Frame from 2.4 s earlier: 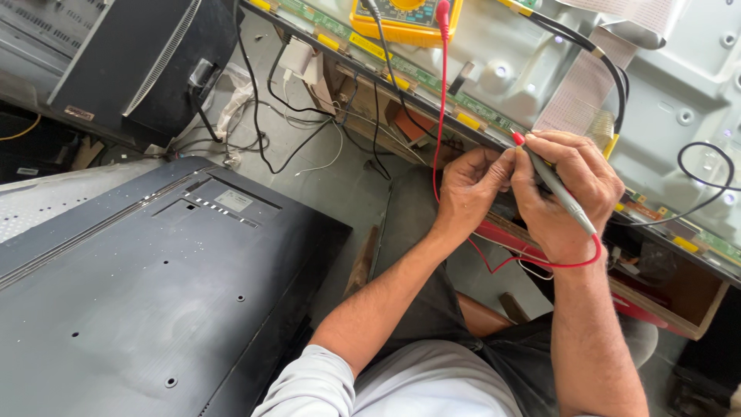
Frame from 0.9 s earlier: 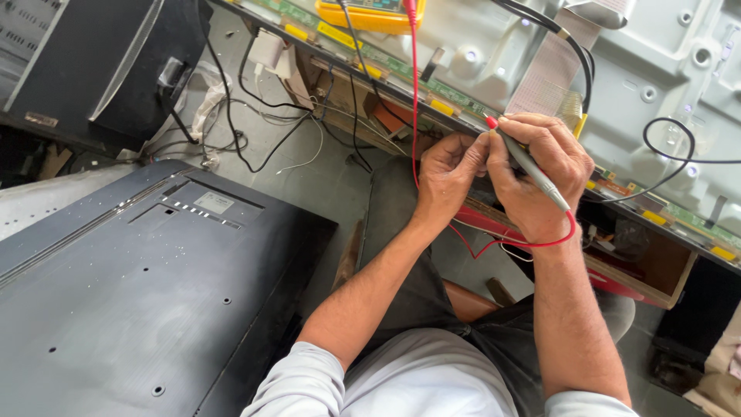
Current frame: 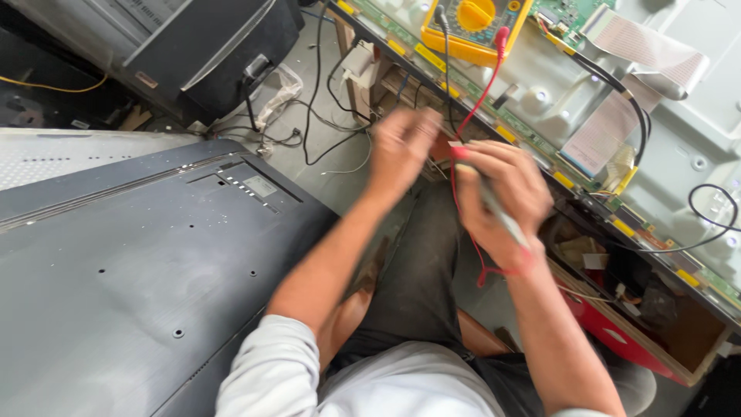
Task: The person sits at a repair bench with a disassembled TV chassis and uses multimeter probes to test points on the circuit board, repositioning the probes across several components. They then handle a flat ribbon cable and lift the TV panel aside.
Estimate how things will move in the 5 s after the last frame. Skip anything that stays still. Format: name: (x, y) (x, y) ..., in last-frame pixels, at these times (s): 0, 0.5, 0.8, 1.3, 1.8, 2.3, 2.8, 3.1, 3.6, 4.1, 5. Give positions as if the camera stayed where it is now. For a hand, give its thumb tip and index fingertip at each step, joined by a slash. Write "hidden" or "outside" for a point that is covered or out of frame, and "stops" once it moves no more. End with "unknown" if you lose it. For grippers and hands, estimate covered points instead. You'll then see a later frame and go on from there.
grey multimeter probe with red tip and lead: (496, 208) (355, 107) (351, 93) (357, 82) (355, 82) (362, 166) (459, 286) hidden hidden hidden hidden
flat white ribbon cable: (606, 127) (606, 127) (606, 127) (606, 127) (606, 127) (606, 127) (606, 127) (606, 127) (606, 127) (594, 143) (603, 137)
black power cord: (309, 110) (296, 82) (294, 81) (310, 71) (302, 69) (307, 76) (317, 81) stops
left hand: (433, 117)/(432, 135) (359, 21)/(341, 14) (356, 9)/(345, 21) (357, 4)/(350, 8) (354, 1)/(349, 11) (379, 71)/(372, 84) (523, 195)/(517, 184) (563, 177)/(564, 161) (566, 174)/(571, 160) (547, 168)/(572, 159) (572, 164)/(551, 168)
right hand: (467, 165)/(470, 159) (369, 92)/(362, 79) (365, 76)/(355, 49) (370, 74)/(360, 58) (363, 70)/(360, 56) (375, 150)/(373, 139) (479, 286)/(482, 272) (501, 293)/(509, 274) (572, 255)/(582, 240) (589, 191)/(603, 185) (593, 188)/(604, 186)

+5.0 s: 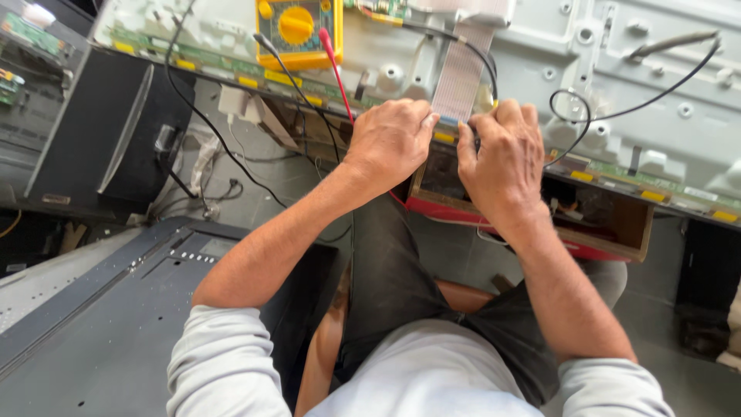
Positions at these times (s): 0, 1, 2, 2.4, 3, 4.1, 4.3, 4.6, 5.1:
flat white ribbon cable: (461, 79) (470, 57) (483, 51) (485, 54) (492, 52) (471, 56) (477, 60) stops
left hand: (434, 116)/(423, 125) (447, 85)/(445, 76) (480, 27)/(483, 43) (478, 27)/(481, 46) (493, 32)/(489, 51) (488, 56)/(489, 58) (491, 61)/(493, 59) (488, 59)/(492, 57) (484, 59)/(490, 58)
right hand: (461, 128)/(471, 123) (480, 83)/(495, 83) (505, 34)/(500, 62) (511, 31)/(504, 53) (526, 25)/(510, 49) (644, 107)/(640, 108) (606, 102)/(605, 98) (595, 105)/(589, 89) (587, 105)/(588, 90)

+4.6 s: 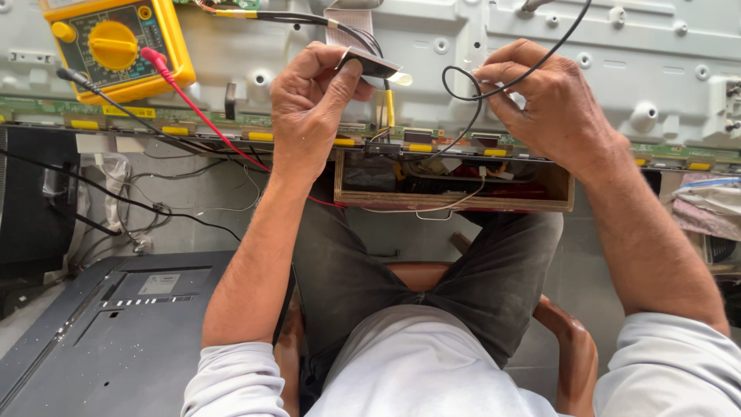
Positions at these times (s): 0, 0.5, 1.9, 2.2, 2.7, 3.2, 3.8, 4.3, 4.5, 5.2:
flat white ribbon cable: (360, 51) (355, 51) (363, 55) (364, 55) (365, 56) (368, 58) (368, 61) (369, 63) (370, 64) (362, 63)
left hand: (356, 66)/(360, 63) (352, 66)/(359, 62) (357, 47)/(367, 47) (357, 47)/(367, 46) (357, 49)/(369, 49) (361, 51)/(373, 50) (362, 52)/(372, 54) (363, 55)/(373, 54) (364, 56)/(373, 56) (361, 50)/(373, 52)
right hand: (488, 91)/(478, 75) (482, 91)/(478, 75) (394, 18)/(393, 26) (395, 19)/(391, 27) (393, 20)/(389, 28) (393, 22)/(389, 30) (392, 29)/(388, 33) (389, 36)/(385, 41) (388, 40)/(385, 41) (372, 52)/(365, 41)

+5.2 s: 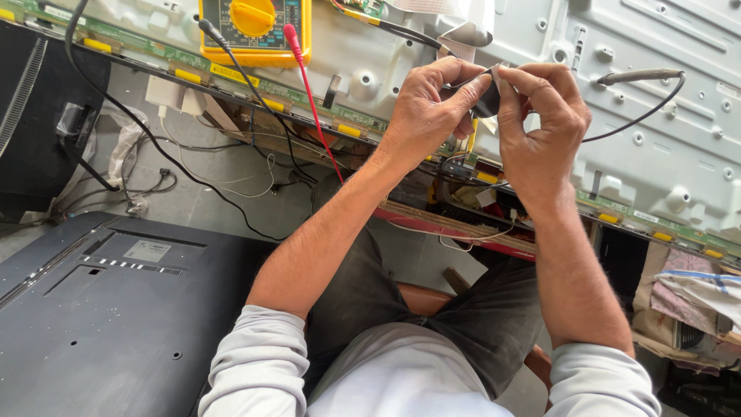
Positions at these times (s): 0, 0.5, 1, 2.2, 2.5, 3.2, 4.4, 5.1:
flat white ribbon cable: (486, 90) (487, 91) (483, 91) (479, 76) (467, 70) (456, 91) (464, 100) (457, 103)
left hand: (487, 79)/(493, 82) (486, 81)/(493, 81) (480, 81)/(489, 81) (472, 71)/(485, 69) (430, 76)/(434, 64) (434, 109)/(441, 81) (441, 133)/(441, 119) (429, 146)/(439, 127)
right hand: (501, 83)/(500, 72) (501, 74)/(505, 81) (497, 76)/(495, 82) (486, 88)/(486, 85) (473, 105)/(472, 98) (476, 101)/(472, 89) (461, 100)/(472, 90) (449, 93)/(462, 90)

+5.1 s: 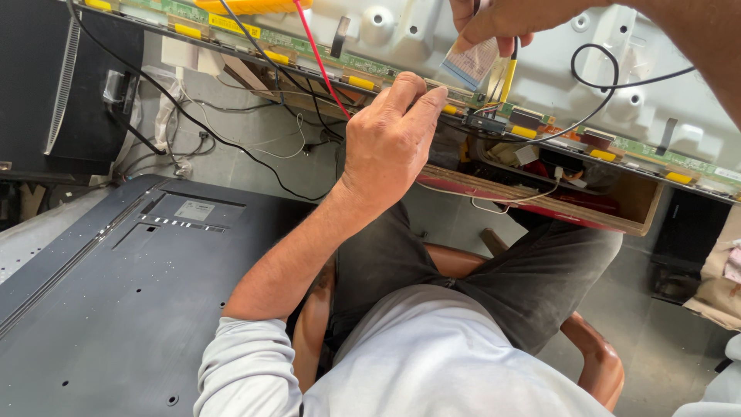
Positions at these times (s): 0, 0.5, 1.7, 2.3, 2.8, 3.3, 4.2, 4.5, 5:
flat white ribbon cable: (472, 56) (472, 57) (464, 63) (464, 64) (462, 63) (463, 71) (454, 81) (457, 55) (457, 55)
left hand: (433, 110)/(442, 88) (435, 113)/(440, 89) (435, 116)/(434, 93) (434, 116)/(432, 91) (430, 115)/(429, 90) (422, 108)/(419, 88) (420, 109)/(417, 81) (425, 102)/(421, 82) (430, 48)/(421, 39)
right hand: (460, 44)/(478, 39) (457, 53)/(473, 46) (454, 58)/(459, 43) (444, 61)/(454, 48) (442, 61)/(450, 46) (442, 68)/(449, 57) (444, 61)/(448, 50) (469, 63)/(476, 45) (494, 73)/(509, 64)

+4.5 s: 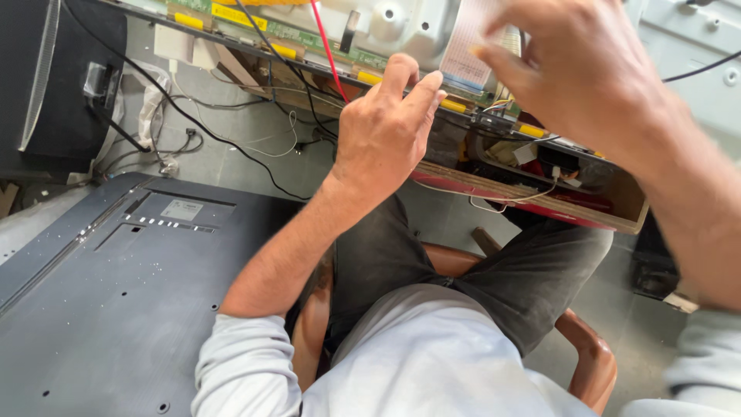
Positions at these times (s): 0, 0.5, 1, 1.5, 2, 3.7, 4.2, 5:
flat white ribbon cable: (470, 46) (470, 46) (472, 48) (470, 50) (470, 47) (465, 51) (465, 68) (465, 67)
left hand: (441, 95)/(438, 75) (446, 41)/(437, 32) (458, 34)/(439, 42) (457, 29)/(443, 31) (442, 56)/(434, 37) (426, 85)/(419, 73) (414, 110)/(423, 78) (407, 117)/(427, 78)
right hand: (488, 55)/(495, 37) (512, 66)/(526, 57) (515, 39)/(535, 35) (492, 51)/(494, 29) (488, 33)/(485, 28) (453, 67)/(474, 26) (445, 65)/(456, 50) (447, 62)/(457, 51)

